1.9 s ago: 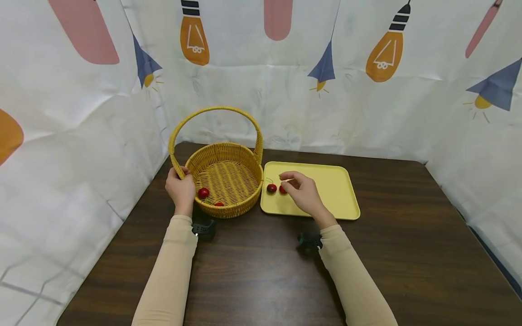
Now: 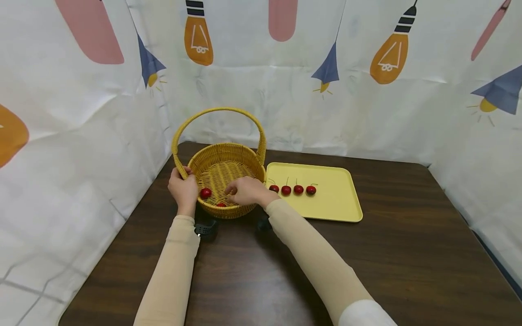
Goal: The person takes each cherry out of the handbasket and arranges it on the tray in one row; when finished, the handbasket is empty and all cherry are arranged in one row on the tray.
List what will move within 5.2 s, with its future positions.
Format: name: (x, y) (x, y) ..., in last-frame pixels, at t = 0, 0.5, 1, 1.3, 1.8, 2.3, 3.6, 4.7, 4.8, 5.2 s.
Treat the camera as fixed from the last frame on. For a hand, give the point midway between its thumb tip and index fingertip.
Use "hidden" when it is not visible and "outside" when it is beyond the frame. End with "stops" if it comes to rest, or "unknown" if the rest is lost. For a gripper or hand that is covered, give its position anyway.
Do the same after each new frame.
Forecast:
red cherry with stem: (221, 206) (221, 206) (221, 205) (222, 205) (223, 202) (221, 195) (256, 180) (313, 170) (318, 171) (326, 173)
right hand: (217, 199) (216, 205) (212, 208) (213, 209) (215, 204) (212, 198) (245, 181) (303, 168) (309, 169) (318, 173)

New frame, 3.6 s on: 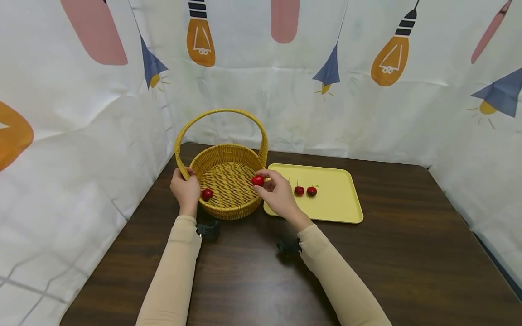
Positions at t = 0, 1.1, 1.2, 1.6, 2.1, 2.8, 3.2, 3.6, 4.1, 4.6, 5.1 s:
red cherry with stem: (258, 181) (314, 171) (319, 172) (327, 175) (327, 187) (325, 192) stops
right hand: (247, 181) (304, 169) (310, 170) (319, 174) (319, 186) (318, 192) (316, 192) (319, 188) (304, 179) (269, 184) (236, 200)

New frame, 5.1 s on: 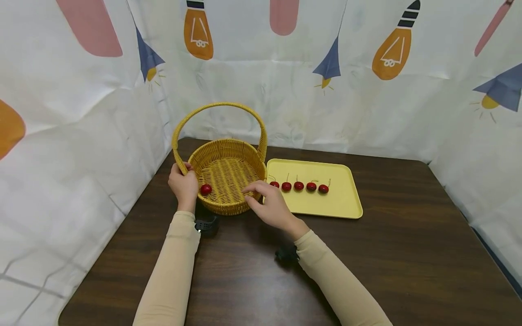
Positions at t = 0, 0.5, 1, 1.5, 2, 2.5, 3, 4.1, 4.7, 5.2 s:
red cherry with stem: (206, 189) (206, 189) (206, 189) (209, 194) (213, 195) (222, 182) (254, 182) (337, 174) (345, 182) (339, 191)
right hand: (235, 196) (210, 194) (201, 191) (196, 197) (200, 202) (208, 182) (240, 183) (327, 172) (337, 181) (331, 190)

